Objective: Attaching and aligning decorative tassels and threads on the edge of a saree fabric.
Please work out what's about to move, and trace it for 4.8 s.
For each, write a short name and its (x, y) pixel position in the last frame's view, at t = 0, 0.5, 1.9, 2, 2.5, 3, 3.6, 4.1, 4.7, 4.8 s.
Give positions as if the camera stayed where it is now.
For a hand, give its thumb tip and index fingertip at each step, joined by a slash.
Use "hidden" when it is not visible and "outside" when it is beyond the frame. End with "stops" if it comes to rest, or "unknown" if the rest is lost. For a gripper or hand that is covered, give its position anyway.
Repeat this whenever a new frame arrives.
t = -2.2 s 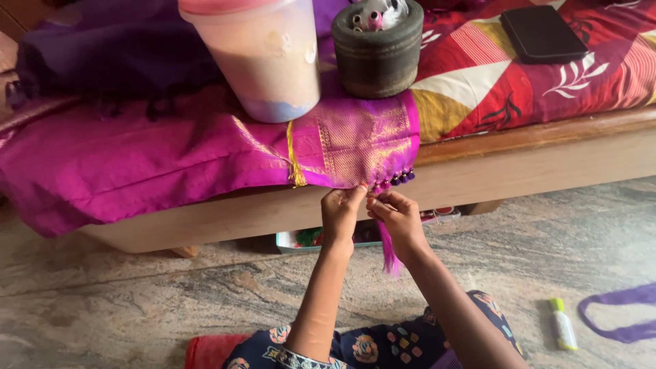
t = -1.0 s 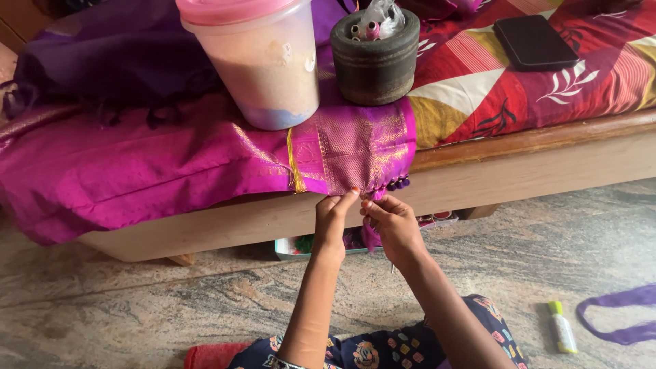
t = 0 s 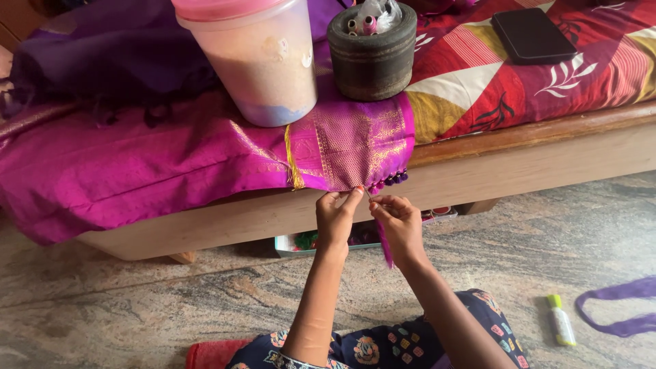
pink thread bundle with needle: (384, 242) (373, 233) (368, 228) (368, 234) (383, 226) (379, 233) (385, 231) (378, 169) (473, 160) (436, 206)
left hand: (359, 189)/(362, 186) (359, 189)/(362, 193) (355, 169)/(362, 172) (356, 168)/(361, 168) (367, 190)/(365, 191) (373, 187)/(381, 175) (368, 191)/(380, 183) (363, 197)/(378, 186) (372, 193)/(371, 191) (366, 185)/(366, 183)
right hand: (374, 206)/(374, 201) (370, 207)/(369, 201) (370, 191)/(362, 188) (371, 190)/(362, 190) (383, 184)/(377, 181) (376, 170)/(372, 166) (376, 163)/(371, 160) (403, 83)/(404, 80) (467, 130)/(458, 122) (428, 188)/(419, 178)

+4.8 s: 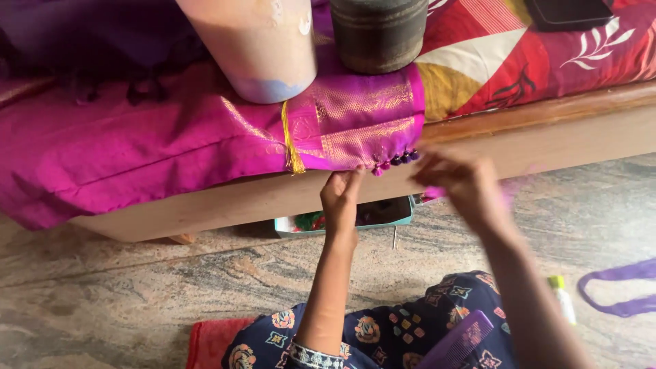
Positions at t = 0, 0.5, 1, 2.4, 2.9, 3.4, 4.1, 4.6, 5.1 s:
pink thread bundle with needle: (437, 192) (373, 216) (379, 220) (362, 217) (379, 208) (379, 242) stops
left hand: (362, 168)/(363, 167) (365, 172)/(369, 170) (365, 174)/(371, 173) (366, 173)/(367, 174) (367, 178)/(368, 174) (357, 189)/(356, 189) (362, 221)/(362, 220) (360, 235)/(361, 227) (351, 241)/(350, 239)
right hand: (428, 172)/(419, 162) (376, 187)/(375, 184) (374, 186)/(373, 184) (396, 194)/(406, 183) (389, 160)/(388, 148) unknown

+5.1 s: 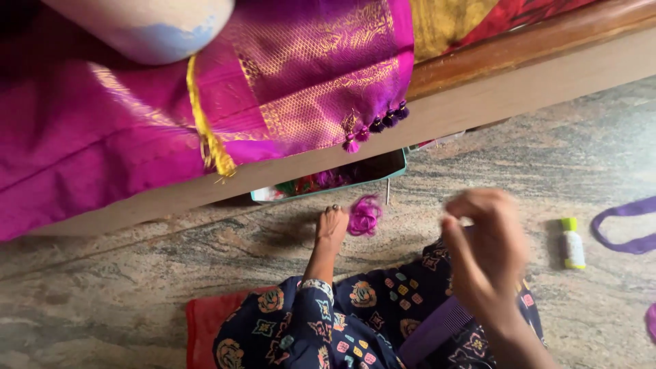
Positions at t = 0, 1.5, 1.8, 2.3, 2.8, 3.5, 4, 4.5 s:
pink thread bundle with needle: (364, 215) (387, 282) (434, 313) (474, 229) (507, 291) (500, 288) (483, 282) (481, 286)
purple comb: (436, 330) (436, 330) (436, 330) (442, 366) (536, 273) (483, 281) (583, 253) (557, 279)
left hand: (339, 215)/(338, 213) (391, 300)/(392, 315) (426, 314)/(433, 300) (506, 222)/(514, 225) (490, 325)/(502, 319) (470, 314)/(481, 313) (456, 314)/(468, 311) (448, 315)/(458, 306)
right hand: (442, 217)/(444, 211) (417, 314)/(409, 307) (440, 305)/(439, 288) (464, 363)/(451, 343) (549, 332)/(548, 315) (527, 305)/(515, 283) (573, 280)/(589, 253) (553, 289)/(559, 294)

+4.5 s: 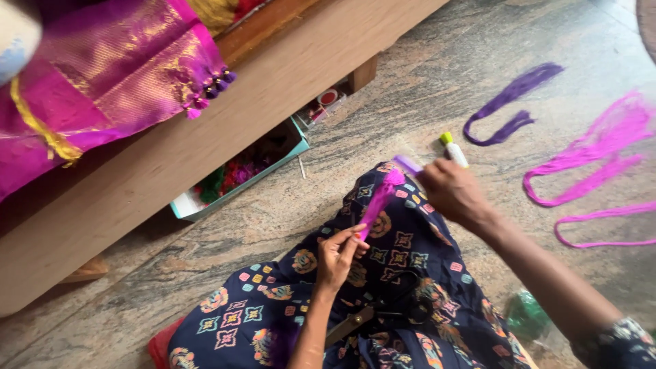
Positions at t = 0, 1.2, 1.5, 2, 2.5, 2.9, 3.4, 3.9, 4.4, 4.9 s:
pink thread bundle with needle: (379, 203) (379, 206) (377, 209) (378, 207) (374, 208) (376, 215) (316, 208) (278, 196) (260, 184) (250, 182)
purple comb: (414, 169) (391, 214) (427, 206) (381, 221) (431, 184) (451, 185) (373, 287) stops
left hand: (356, 234)/(363, 224) (358, 240)/(365, 231) (358, 241)/(365, 234) (356, 245)/(364, 236) (353, 246)/(359, 237) (345, 248)/(352, 239) (301, 201)/(311, 197) (197, 139)/(202, 136) (199, 144)/(207, 142) (196, 144)/(206, 143)
right hand: (417, 178)/(425, 181) (400, 211)/(404, 207) (404, 192)/(410, 193) (394, 213)/(400, 210) (409, 183)/(415, 179) (420, 174)/(426, 172) (305, 197)/(301, 184) (244, 161)/(236, 152) (230, 156)/(228, 151) (221, 153)/(220, 150)

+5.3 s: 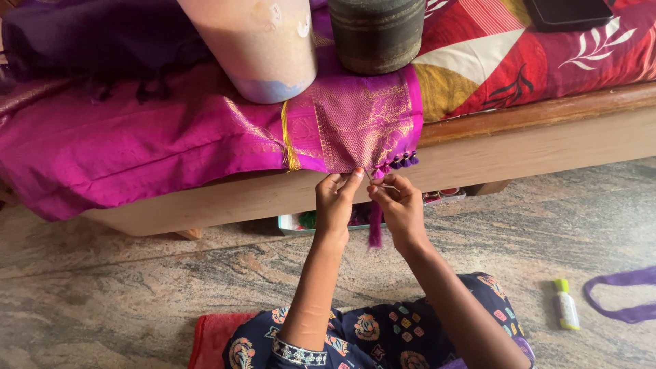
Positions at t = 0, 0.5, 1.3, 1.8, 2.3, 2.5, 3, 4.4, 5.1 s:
pink thread bundle with needle: (375, 222) (377, 217) (391, 210) (376, 196) (383, 132) (387, 120) (390, 101) hidden (370, 198)
left hand: (359, 171)/(361, 174) (360, 171)/(365, 172) (376, 173)/(380, 162) (368, 169)/(379, 165) (366, 173)/(382, 162) (366, 173)/(383, 161) (373, 170)/(381, 164) (365, 184)/(359, 188) (371, 168)/(376, 167)
right hand: (372, 188)/(374, 182) (373, 182)/(377, 177) (379, 159)/(376, 152) (379, 137)/(374, 134) (409, 42)/(410, 38) (422, 5)/(422, 8) outside/(420, 1) (368, 172)/(364, 172) (389, 217)/(390, 208)

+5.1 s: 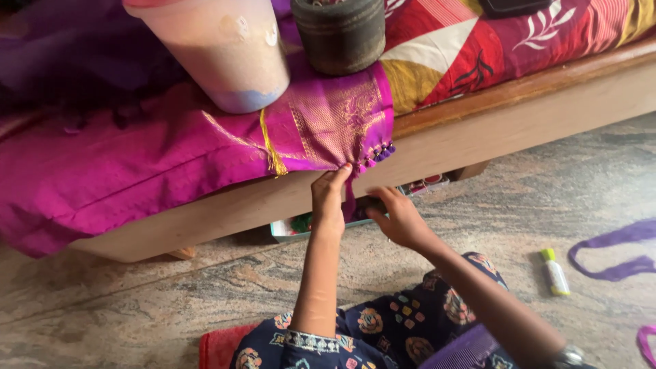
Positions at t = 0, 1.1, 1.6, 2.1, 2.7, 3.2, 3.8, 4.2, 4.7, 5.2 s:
purple comb: (461, 348) (420, 188) (419, 167) (424, 204) (424, 204) (443, 340) (443, 340) (443, 340) (386, 231) (406, 155)
left hand: (346, 168)/(351, 166) (347, 166)/(352, 169) (347, 167)/(351, 169) (347, 168)/(351, 168) (351, 171)/(356, 176) (351, 182)/(359, 180) (344, 172)/(347, 173) (350, 167)/(349, 181) (346, 162)/(353, 163) (344, 165)/(350, 166)
right hand: (371, 213)/(372, 204) (431, 189)/(411, 178) (428, 174)/(409, 165) (421, 196)/(408, 185) (416, 199)/(403, 195) (401, 259)/(391, 262) (356, 179)/(347, 185) (384, 262)/(379, 257) (401, 244)/(383, 231) (385, 173)/(374, 164)

